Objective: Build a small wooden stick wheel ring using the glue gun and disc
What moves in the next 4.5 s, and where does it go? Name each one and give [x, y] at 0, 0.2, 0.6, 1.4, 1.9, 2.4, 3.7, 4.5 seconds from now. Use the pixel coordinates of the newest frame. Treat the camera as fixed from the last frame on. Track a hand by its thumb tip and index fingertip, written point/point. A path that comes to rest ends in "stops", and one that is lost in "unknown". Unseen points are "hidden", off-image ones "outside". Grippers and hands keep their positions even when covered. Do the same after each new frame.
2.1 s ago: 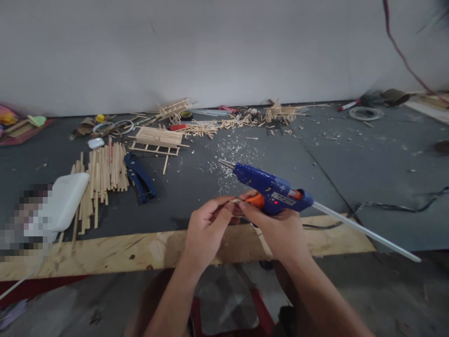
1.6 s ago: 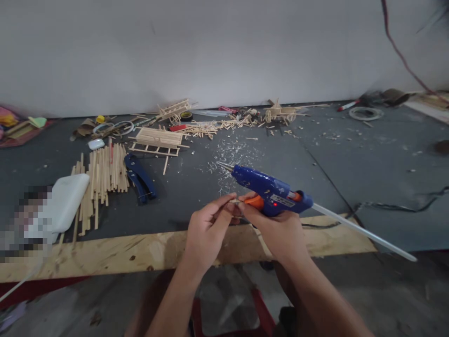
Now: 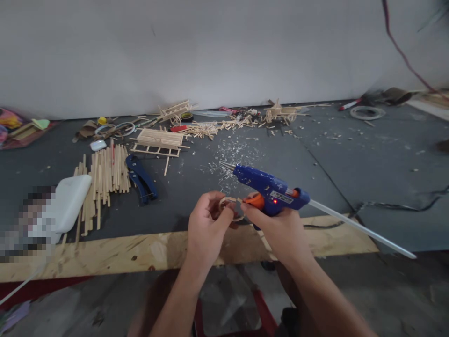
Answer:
blue hot glue gun: [271, 189] [270, 189] [270, 190] [281, 186] [271, 196] [268, 194] [273, 198] [272, 198]
small wooden stick ring: [232, 209] [232, 209] [231, 209] [218, 202] [207, 202] [225, 211] [230, 211] [230, 213]
left hand: [233, 205]/[224, 198] [233, 202]/[224, 199] [233, 202]/[226, 200] [218, 194]/[217, 198] [210, 194]/[211, 198] [230, 205]/[229, 207] [231, 201]/[229, 199] [229, 201]/[231, 205]
right hand: [245, 203]/[245, 205] [244, 204]/[244, 207] [244, 204]/[244, 208] [259, 197]/[257, 196] [247, 208]/[246, 206] [239, 207]/[241, 205] [243, 209]/[242, 208] [242, 210]/[243, 209]

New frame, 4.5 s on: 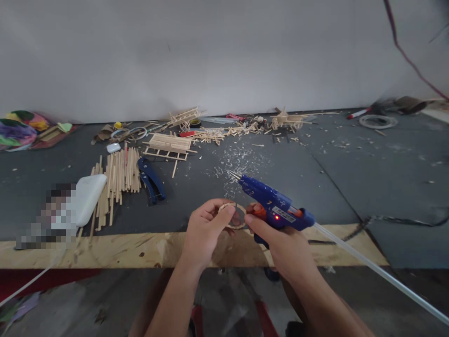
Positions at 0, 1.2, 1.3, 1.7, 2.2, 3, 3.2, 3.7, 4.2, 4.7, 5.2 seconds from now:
blue hot glue gun: [276, 203] [278, 212] [279, 211] [278, 212] [277, 212] [284, 195] [273, 184] [268, 187] stops
small wooden stick ring: [234, 215] [216, 207] [217, 207] [216, 207] [215, 207] [217, 208] [217, 208] [221, 210] [229, 212] [234, 212] [234, 215]
left hand: [233, 204]/[235, 208] [214, 196]/[217, 195] [214, 196]/[217, 195] [215, 197]/[218, 196] [215, 197]/[218, 196] [217, 198]/[220, 197] [218, 198]/[220, 197] [222, 201]/[223, 199] [230, 203]/[231, 201] [224, 202]/[224, 196] [228, 205]/[230, 204]
right hand: [246, 214]/[246, 213] [256, 223]/[261, 243] [255, 223]/[261, 242] [255, 224]/[264, 244] [255, 225]/[266, 245] [271, 204]/[273, 224] [269, 183]/[260, 198] [278, 195]/[277, 193] [238, 207]/[238, 210] [242, 207]/[241, 210] [242, 209]/[241, 212]

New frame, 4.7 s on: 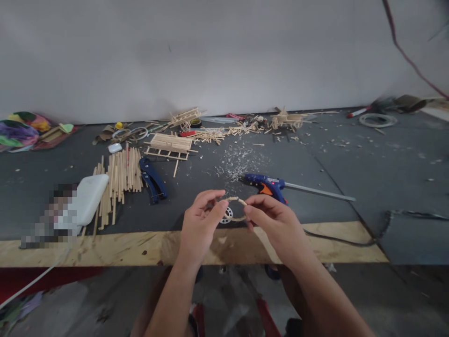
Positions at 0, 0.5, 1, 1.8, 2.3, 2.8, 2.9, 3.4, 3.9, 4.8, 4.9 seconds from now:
small wooden stick ring: [235, 210] [235, 213] [235, 213] [239, 211] [236, 212] [237, 210] [238, 209] [237, 209] [236, 209] [232, 201] [232, 201]
left hand: [226, 200]/[225, 194] [229, 203]/[231, 202] [230, 204]/[232, 203] [229, 201]/[230, 195] [232, 204]/[232, 202] [229, 202]/[228, 194] [227, 201]/[226, 195] [228, 203]/[227, 198] [226, 203]/[226, 201] [224, 198]/[226, 194] [225, 198]/[226, 194]

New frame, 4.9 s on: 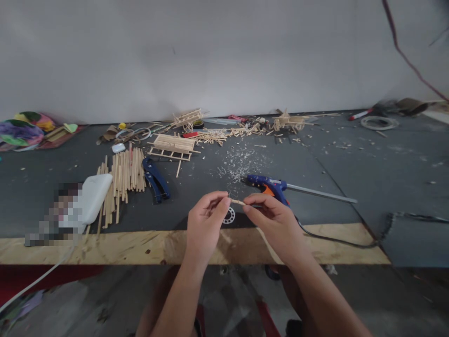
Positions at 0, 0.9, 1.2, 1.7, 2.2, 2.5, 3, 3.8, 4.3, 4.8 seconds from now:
small wooden stick ring: [236, 201] [238, 202] [236, 200] [231, 199] [232, 207] [233, 210] [235, 212] [222, 200] [200, 190] [197, 187]
left hand: [228, 198]/[229, 194] [232, 202]/[237, 200] [233, 201]/[234, 195] [235, 210]/[226, 185] [240, 217]/[232, 192] [244, 223]/[238, 194] [246, 226]/[240, 196] [226, 203]/[219, 188] [199, 189]/[196, 182] [199, 188]/[193, 177]
right hand: [244, 206]/[243, 204] [245, 206]/[242, 205] [243, 205]/[240, 203] [238, 205]/[235, 204] [240, 204]/[237, 192] [237, 208]/[232, 198] [238, 206]/[236, 207] [268, 192]/[270, 193] [346, 170]/[348, 173] [283, 185]/[282, 180]

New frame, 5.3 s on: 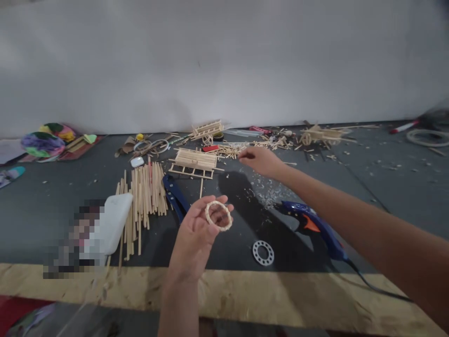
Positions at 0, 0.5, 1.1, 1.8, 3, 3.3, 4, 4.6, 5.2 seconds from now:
small wooden stick ring: [218, 216] [197, 200] [218, 216] [238, 261] [257, 260] [246, 259] [250, 236] [258, 241] [266, 246]
red lighter: [210, 148] [225, 156] [261, 175] [261, 261] [269, 258] [270, 253] [272, 252] [276, 260] [265, 270]
left hand: [218, 223]/[214, 200] [194, 210]/[194, 188] [221, 227]/[214, 197] [238, 295]/[235, 234] [265, 296]/[257, 238] [253, 294]/[244, 237] [253, 256]/[242, 222] [264, 267]/[247, 224] [276, 275]/[253, 228]

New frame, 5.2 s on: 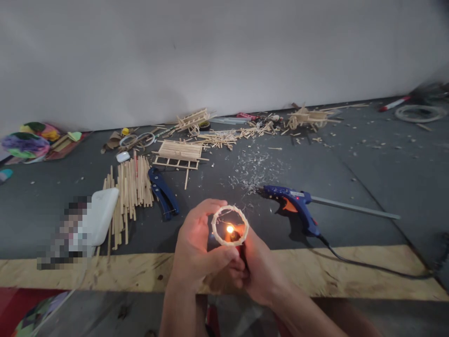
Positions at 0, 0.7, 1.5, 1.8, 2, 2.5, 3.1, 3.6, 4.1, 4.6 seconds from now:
small wooden stick ring: [230, 226] [229, 225] [228, 222] [233, 227] [238, 222] [236, 230] [207, 200] [189, 199] [190, 197] [191, 193]
red lighter: [239, 249] [243, 247] [238, 252] [237, 256] [233, 241] [224, 248] [227, 247] [268, 218] [235, 158] [221, 156]
left hand: [238, 251]/[219, 210] [235, 249]/[217, 209] [231, 240]/[215, 210] [240, 247]/[222, 219] [226, 228]/[215, 205] [221, 223]/[230, 224] [197, 203]/[200, 202] [181, 202]/[183, 202] [181, 200]/[185, 201] [182, 195]/[186, 197]
right hand: [228, 225]/[235, 254] [234, 230]/[241, 256] [225, 223]/[231, 257] [223, 223]/[227, 253] [226, 219]/[226, 244] [215, 227]/[217, 249] [221, 231]/[220, 255] [260, 202]/[254, 213] [228, 157]/[234, 161] [222, 146]/[228, 151]

